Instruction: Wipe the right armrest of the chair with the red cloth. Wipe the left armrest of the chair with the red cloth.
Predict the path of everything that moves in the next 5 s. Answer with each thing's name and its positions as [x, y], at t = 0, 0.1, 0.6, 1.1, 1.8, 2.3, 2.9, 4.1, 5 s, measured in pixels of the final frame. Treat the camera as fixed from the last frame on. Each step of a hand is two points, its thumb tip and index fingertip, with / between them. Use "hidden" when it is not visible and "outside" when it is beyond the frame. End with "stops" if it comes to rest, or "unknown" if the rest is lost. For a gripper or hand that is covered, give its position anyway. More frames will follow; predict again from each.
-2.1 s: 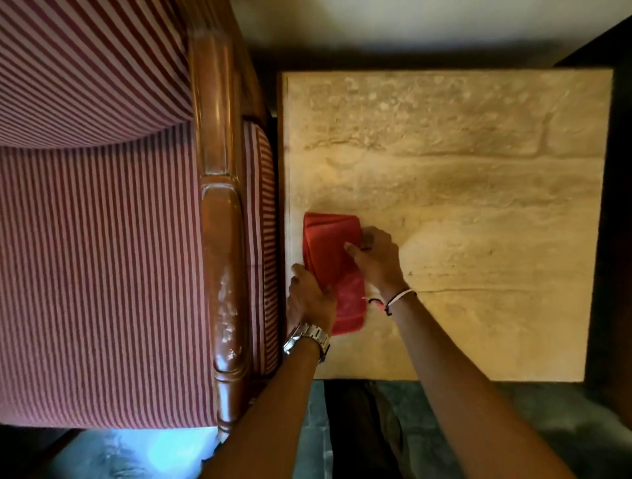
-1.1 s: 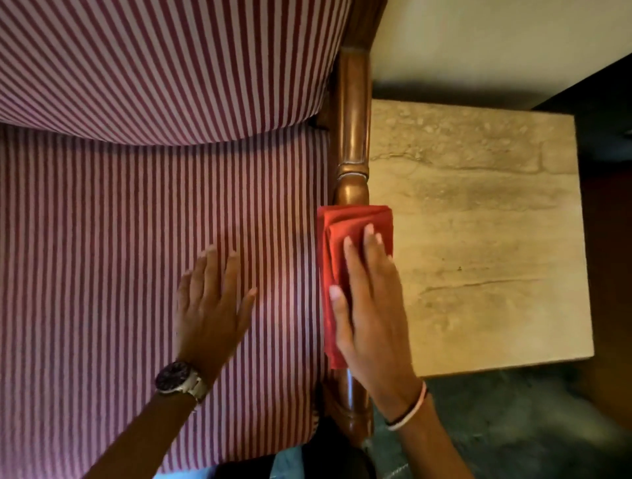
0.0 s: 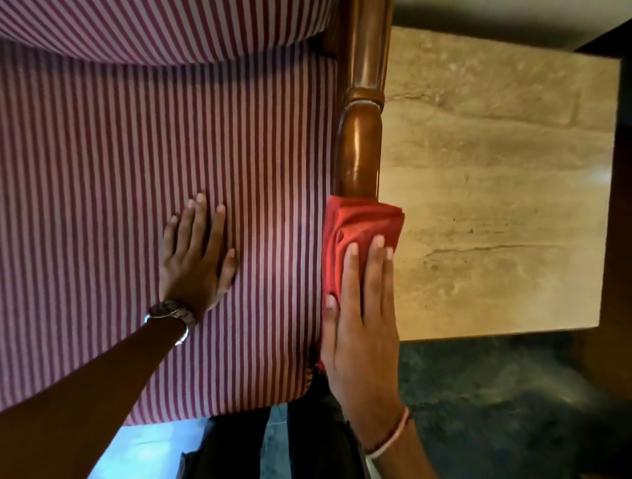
folded red cloth: [359, 277] [358, 250] [359, 224] [363, 173] [360, 195] [360, 208] [356, 238] outside outside
left hand: [229, 245]/[211, 204] [230, 246]/[212, 204] [229, 245]/[211, 204] [230, 243]/[211, 202] [228, 245]/[210, 205] [229, 246]/[211, 204] [226, 247]/[207, 207] outside outside
right hand: [331, 295]/[356, 244] [333, 262]/[354, 209] [335, 237]/[354, 184] [337, 189]/[356, 134] [335, 220]/[354, 169] [329, 237]/[349, 185] [327, 267]/[342, 213] outside [26, 252]/[45, 206]

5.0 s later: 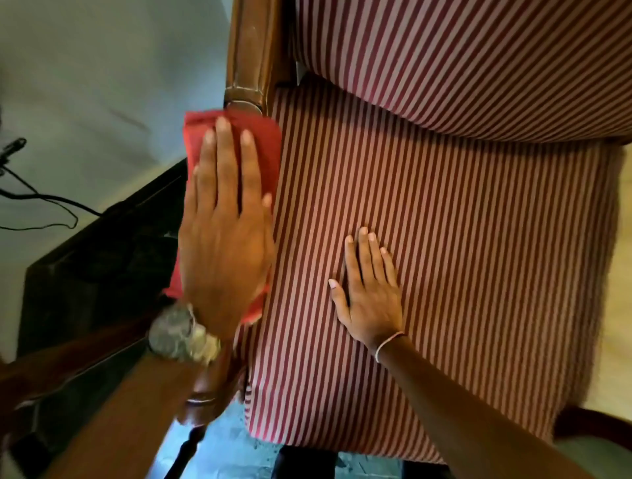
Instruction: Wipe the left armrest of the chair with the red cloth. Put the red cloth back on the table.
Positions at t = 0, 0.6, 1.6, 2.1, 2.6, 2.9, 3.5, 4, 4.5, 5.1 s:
folded red cloth: [225, 212] [236, 151] [239, 155] [242, 159] [241, 152] [240, 166] [243, 126] [229, 237] [227, 249] outside
left hand: [263, 192]/[235, 139] [267, 148]/[249, 84] [265, 176]/[253, 113] [269, 184]/[258, 118] [268, 173]/[252, 113] [274, 180]/[259, 121] [276, 144]/[266, 74] [260, 261]/[247, 207] [215, 296]/[189, 251] [621, 375]/[623, 325]
right hand: [335, 277]/[353, 240] [336, 277]/[354, 240] [336, 278]/[354, 239] [336, 277]/[355, 240] [336, 277]/[354, 241] [335, 277]/[354, 240] [333, 276]/[352, 240] [332, 277]/[353, 239] [252, 230]/[257, 204] outside

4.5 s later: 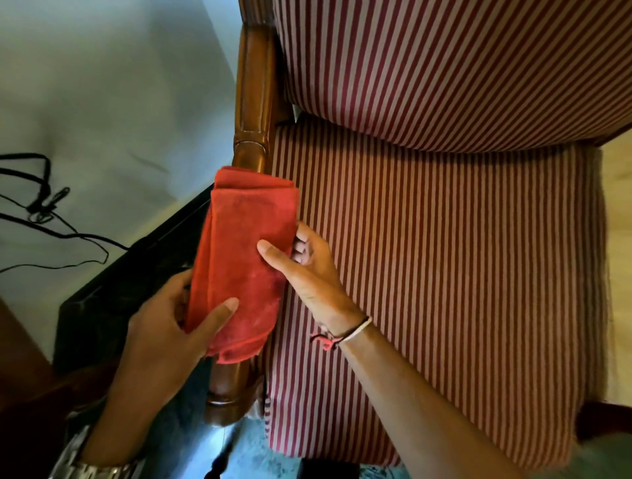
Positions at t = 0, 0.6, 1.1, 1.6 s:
folded red cloth: [244, 265] [607, 301] outside outside
left hand: [236, 305]/[213, 268] [598, 347]/[590, 300] outside outside
right hand: [264, 247]/[268, 225] [607, 267]/[622, 234] outside outside

